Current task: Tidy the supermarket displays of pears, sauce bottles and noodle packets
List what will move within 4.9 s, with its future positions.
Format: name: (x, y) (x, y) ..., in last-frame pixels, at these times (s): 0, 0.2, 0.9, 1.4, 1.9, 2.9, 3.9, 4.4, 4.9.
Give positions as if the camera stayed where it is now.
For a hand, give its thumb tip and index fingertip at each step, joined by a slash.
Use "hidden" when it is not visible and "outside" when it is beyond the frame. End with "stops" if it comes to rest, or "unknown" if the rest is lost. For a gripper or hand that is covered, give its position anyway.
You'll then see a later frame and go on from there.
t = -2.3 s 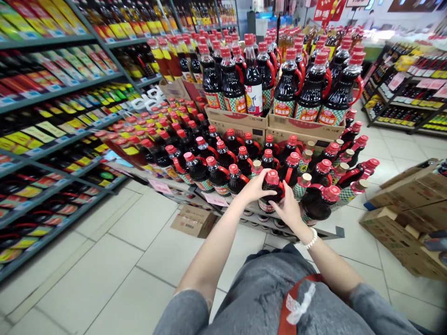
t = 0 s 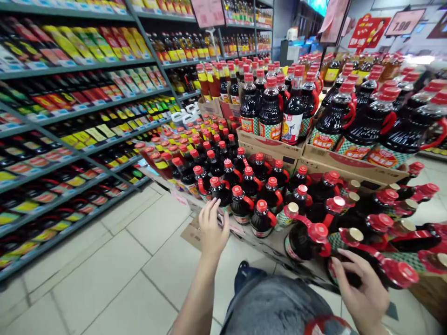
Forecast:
small dark soy sauce jug with red handle: (262, 221) (262, 221) (256, 215) (253, 216) (251, 210) stops
left hand: (227, 213)/(222, 199) (205, 202)/(203, 189) (206, 187)/(206, 174) (215, 189)/(212, 179) (179, 172)/(184, 164) (199, 172)/(194, 169) (193, 177)/(191, 166) (168, 203)/(178, 202) (163, 201)/(171, 201)
right hand: (332, 259)/(339, 250) (292, 244)/(300, 236) (251, 211)/(270, 212) (249, 211)/(270, 213) unknown

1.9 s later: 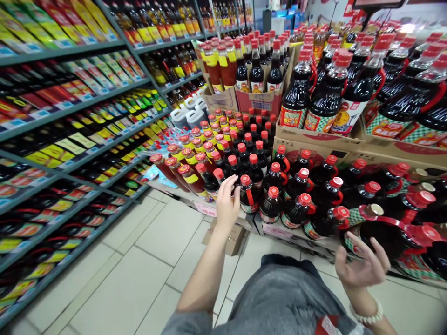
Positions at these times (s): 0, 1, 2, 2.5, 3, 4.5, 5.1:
left hand: (243, 189)/(243, 178) (251, 183)/(240, 179) (247, 189)/(240, 177) (222, 223)/(230, 219) (215, 222)/(221, 219) (214, 216)/(221, 214) (216, 218)/(224, 217)

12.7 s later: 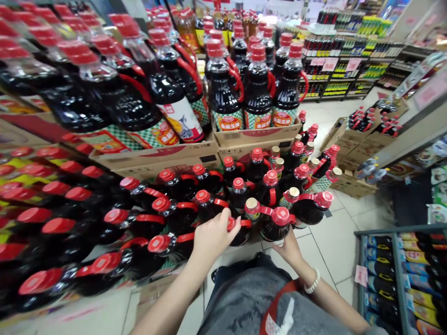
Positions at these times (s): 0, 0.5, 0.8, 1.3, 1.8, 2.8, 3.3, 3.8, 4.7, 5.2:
large soy sauce jug bundled with small bottle: (275, 226) (274, 227) (274, 227) (274, 227) (274, 227) (274, 227) (279, 226) (273, 224) (289, 219) (288, 217)
large soy sauce jug bundled with small bottle: (311, 208) (311, 208) (313, 211) (311, 211) (324, 208) (330, 205) stops
left hand: (236, 219)/(227, 220) (262, 205)/(256, 197) (302, 199)/(298, 192) (300, 204)/(294, 197) (319, 203)/(309, 196) (316, 199)/(317, 194) (301, 213)/(297, 203) (257, 210)/(257, 206) (261, 212)/(266, 199) (153, 242)/(151, 224)
right hand: (272, 243)/(280, 221) (313, 231)/(324, 216) (298, 224)/(320, 208) (300, 223)/(322, 208) (312, 219)/(330, 204) unknown

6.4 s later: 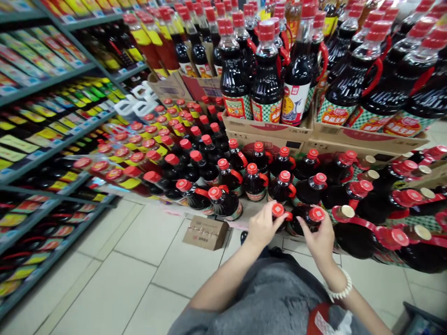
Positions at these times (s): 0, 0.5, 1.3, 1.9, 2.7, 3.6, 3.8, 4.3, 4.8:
small dark soy sauce jug with red handle: (197, 198) (197, 198) (189, 198) (204, 201) (213, 205) (216, 204) (217, 205) (221, 210) (222, 205)
small dark soy sauce jug with red handle: (227, 205) (227, 205) (216, 205) (240, 207) (237, 208) (241, 209) (239, 210) (241, 212) (242, 210)
left hand: (284, 215)/(276, 202) (261, 225)/(260, 207) (184, 189)/(184, 178) (197, 193)/(198, 184) (205, 197)/(211, 189) (206, 195)/(209, 188) (206, 195)/(210, 190) (204, 199)/(212, 193) (206, 195)/(212, 189)
right hand: (301, 217)/(313, 208) (297, 220)/(322, 206) (212, 197)/(219, 190) (235, 198)/(243, 191) (227, 202)/(243, 189) (229, 195)/(242, 198) (228, 192)/(235, 195) (235, 189)/(240, 199) (235, 191)/(238, 194)

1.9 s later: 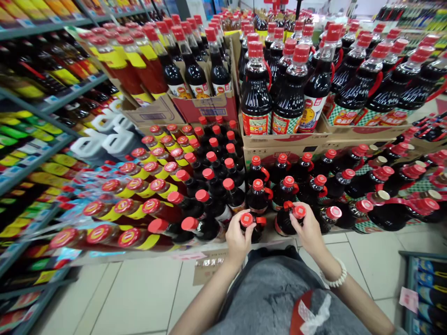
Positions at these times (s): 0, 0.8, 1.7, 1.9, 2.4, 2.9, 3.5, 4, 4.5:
small dark soy sauce jug with red handle: (252, 229) (259, 230) (257, 227) (258, 228) (264, 231) (262, 226) (269, 221) (262, 225) (262, 225)
left hand: (252, 223)/(248, 213) (263, 224)/(260, 214) (262, 222)/(257, 213) (262, 221)/(259, 215) (265, 227)/(264, 218) (264, 222)/(263, 214) (268, 232)/(258, 214) (189, 228)/(175, 219) (199, 227)/(200, 219)
right hand: (292, 215)/(294, 206) (294, 222)/(299, 204) (282, 214)/(293, 213) (282, 211)/(287, 212) (287, 206)/(292, 214) (292, 208)/(293, 210) (289, 208)/(294, 207) (251, 224)/(254, 212) (274, 233)/(271, 220)

